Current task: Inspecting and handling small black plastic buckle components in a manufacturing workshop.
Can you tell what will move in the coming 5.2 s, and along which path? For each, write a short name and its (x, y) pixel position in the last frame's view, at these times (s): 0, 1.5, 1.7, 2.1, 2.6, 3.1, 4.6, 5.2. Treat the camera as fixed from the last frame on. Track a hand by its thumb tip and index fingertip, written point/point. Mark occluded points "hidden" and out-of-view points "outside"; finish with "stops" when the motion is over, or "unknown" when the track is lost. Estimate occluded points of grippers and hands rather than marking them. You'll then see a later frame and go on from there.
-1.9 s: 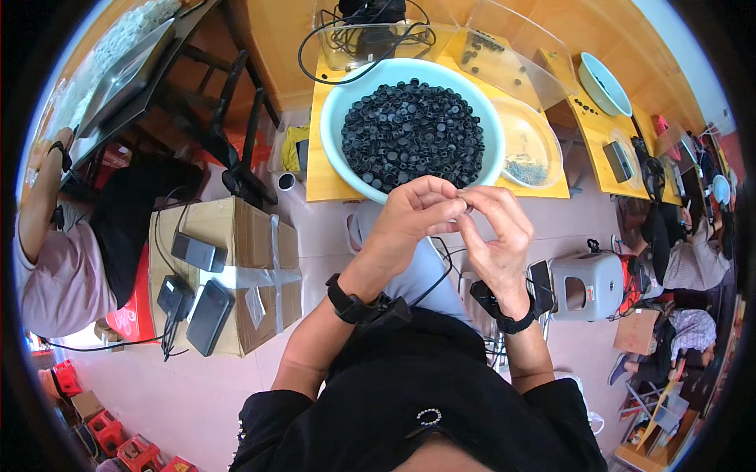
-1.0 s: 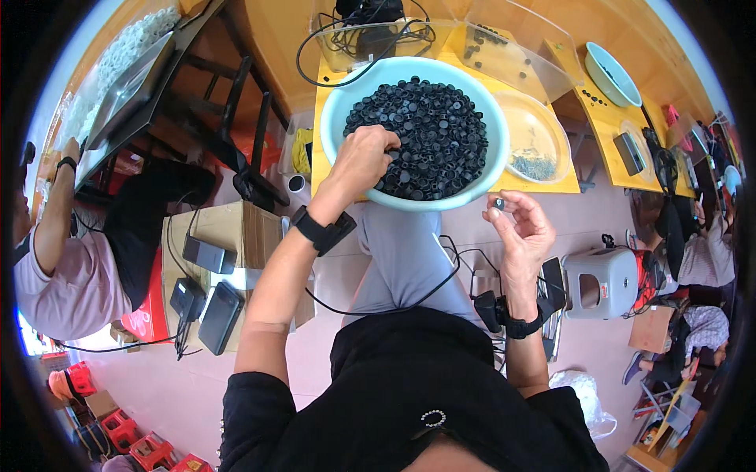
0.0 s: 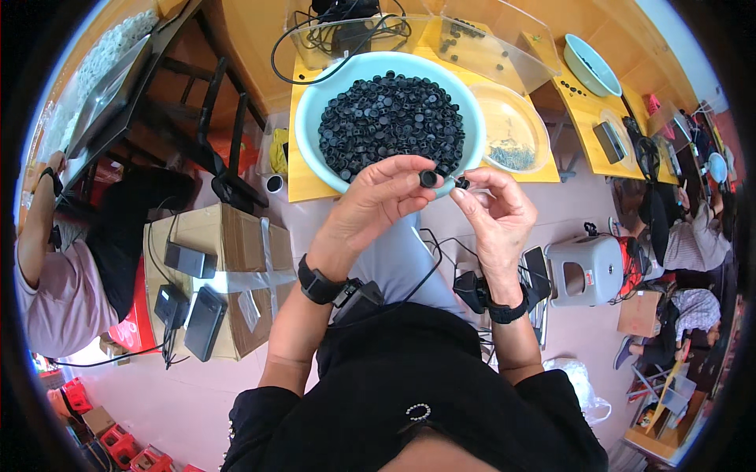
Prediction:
round black buckle housing: (429, 178) (440, 184) (441, 185) (445, 186) (446, 187) stops
left hand: (410, 175)/(428, 162) (428, 186)/(441, 169) (427, 187)/(440, 169) (428, 186)/(446, 171) (431, 187)/(446, 172) stops
right hand: (455, 195)/(468, 171) (451, 198)/(456, 183) (452, 199)/(459, 183) (460, 200)/(466, 184) (458, 201)/(463, 186) (456, 203)/(464, 188) (468, 205)/(470, 196) (468, 204)/(470, 195)

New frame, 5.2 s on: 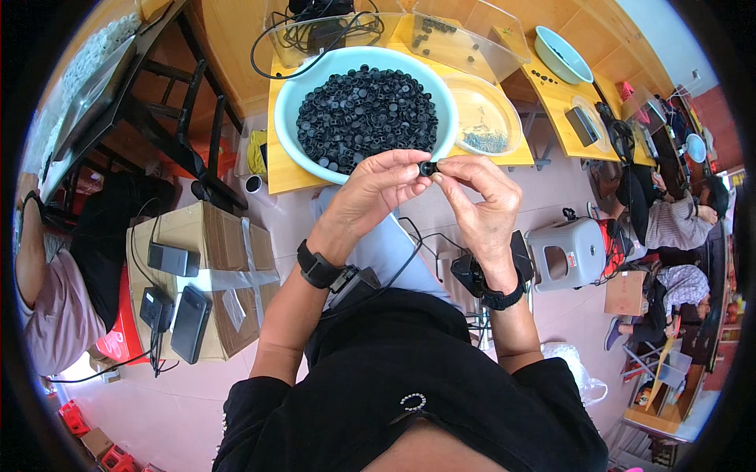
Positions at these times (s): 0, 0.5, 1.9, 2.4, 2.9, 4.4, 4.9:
right hand: (443, 178)/(445, 168) (448, 181)/(451, 166) (447, 181)/(454, 154) (443, 182)/(448, 156) (443, 184)/(447, 156) (444, 187)/(446, 176) (447, 185)/(449, 174)

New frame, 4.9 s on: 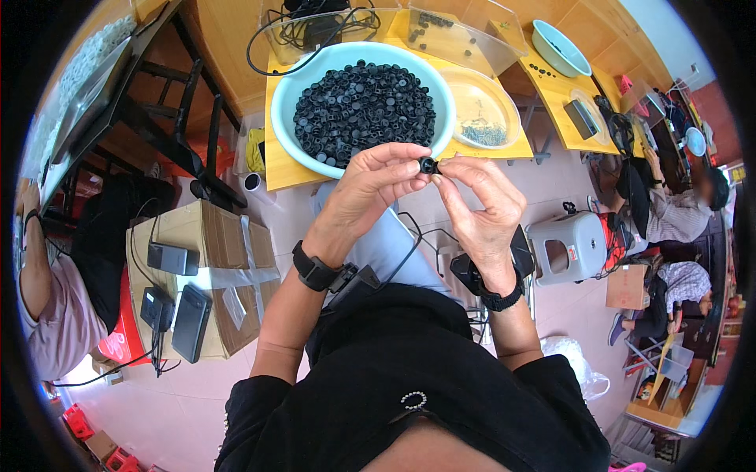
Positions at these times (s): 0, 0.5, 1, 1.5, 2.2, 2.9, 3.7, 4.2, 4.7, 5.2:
small black buckle insert with spring: (435, 168) (431, 169) (435, 174) (437, 174) (448, 158) (444, 141) (444, 146) (444, 150) (446, 151) (452, 154)
round black buckle housing: (425, 166) (425, 166) (427, 171) (430, 171) (442, 154) (439, 141) (439, 145) (439, 148) (442, 151) (448, 155)
right hand: (445, 178)/(447, 166) (441, 181)/(441, 169) (443, 183)/(447, 173) (443, 188)/(442, 179) (449, 171)/(457, 161) (454, 154)/(454, 144) (454, 160)/(456, 149) (455, 164)/(455, 154) (455, 166)/(454, 158) (457, 167)/(462, 157)

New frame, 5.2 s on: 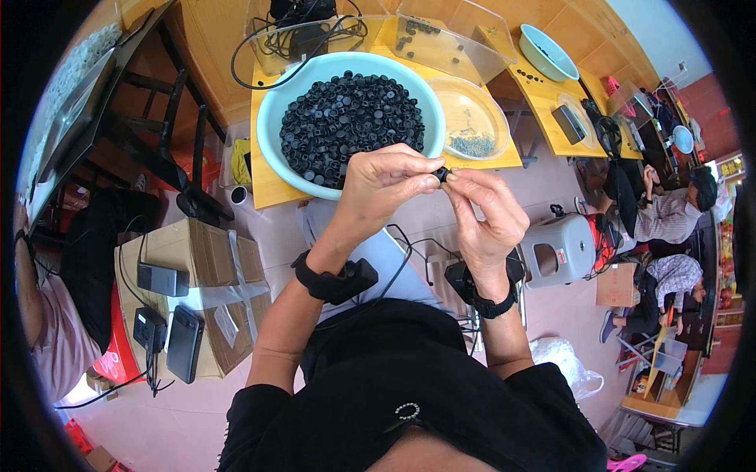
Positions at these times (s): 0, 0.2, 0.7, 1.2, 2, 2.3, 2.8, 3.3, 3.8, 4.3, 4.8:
small black buckle insert with spring: (445, 175) (447, 175) (445, 175) hidden hidden (430, 182) (432, 185) (421, 192) (416, 173) (419, 170) (412, 168)
round black buckle housing: (441, 175) (442, 175) (441, 173) hidden hidden (426, 181) (430, 183) (419, 192) (414, 173) (418, 170) (411, 168)
left hand: (432, 183)/(441, 163) (434, 184)/(442, 165) (432, 179)/(444, 164) (426, 180)/(432, 176) (414, 182)/(427, 183) (415, 174)/(429, 167) (418, 178)/(428, 164) (414, 189)/(426, 172) (407, 179)/(419, 163) (415, 176)/(419, 158) (410, 177)/(413, 156)
right hand: (450, 188)/(455, 178) (451, 188)/(457, 181) (449, 187)/(454, 181) (436, 191)/(442, 186) (427, 195)/(434, 189) (436, 193)/(444, 175) (433, 194)/(435, 170) (423, 203)/(420, 183) (429, 192)/(438, 167) (424, 184)/(432, 166) (422, 178)/(422, 167)

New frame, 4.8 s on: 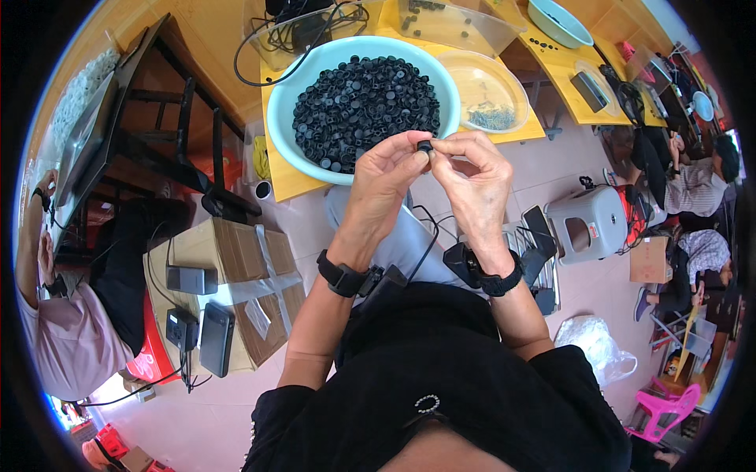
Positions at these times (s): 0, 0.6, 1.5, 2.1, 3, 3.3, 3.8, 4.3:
small black buckle insert with spring: (425, 146) (422, 150) (416, 150) (412, 147) (405, 140) (401, 144) (411, 145) (411, 150)
round black buckle housing: (424, 146) (421, 150) (415, 150) (411, 147) (404, 140) (398, 144) (410, 146) (410, 150)
left hand: (424, 155)/(426, 134) (419, 161)/(419, 139) (418, 161)/(417, 138) (418, 157)/(419, 139) (407, 147)/(408, 131) (393, 148)/(404, 132) (413, 154)/(413, 132) (412, 164)/(412, 137)
right hand: (437, 155)/(436, 144) (433, 159)/(431, 147) (428, 157)/(432, 132) (429, 150)/(434, 132) (428, 152)/(425, 131) (416, 156)/(417, 138) (422, 156)/(423, 142) (427, 155)/(425, 145)

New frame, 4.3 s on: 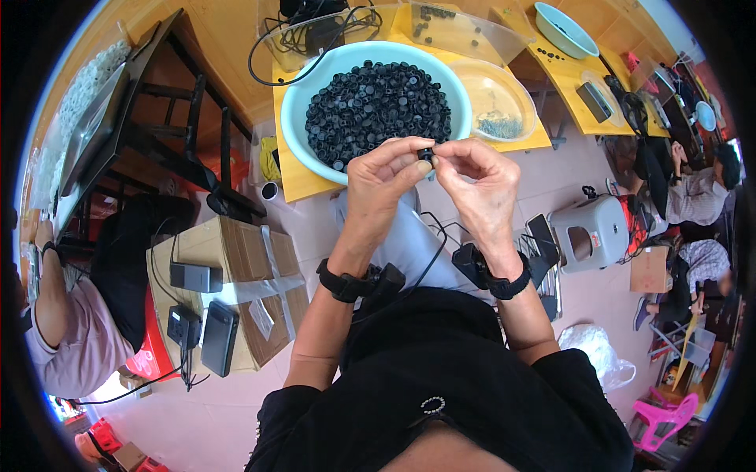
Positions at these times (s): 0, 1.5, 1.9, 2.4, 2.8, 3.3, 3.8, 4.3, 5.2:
small black buckle insert with spring: (426, 155) (415, 156) (421, 159) (446, 161) (449, 159) (455, 164) (459, 164) (457, 160) (455, 159)
round black buckle housing: (425, 155) (415, 156) (420, 159) (445, 161) (449, 159) (455, 164) (459, 164) (457, 160) (455, 159)
left hand: (427, 169)/(428, 143) (419, 163)/(418, 144) (415, 162)/(417, 141) (428, 157)/(436, 152) (427, 148)/(437, 152) (439, 157)/(453, 161) (444, 153)/(459, 162) (439, 146)/(459, 157) (439, 149)/(457, 163)
right hand: (441, 161)/(440, 150) (443, 172)/(429, 159) (441, 172)/(431, 147) (442, 174)/(442, 144) (446, 168)/(451, 142) (451, 172)/(452, 141) (458, 169)/(460, 145) (457, 164)/(463, 140) (459, 150)/(454, 144)

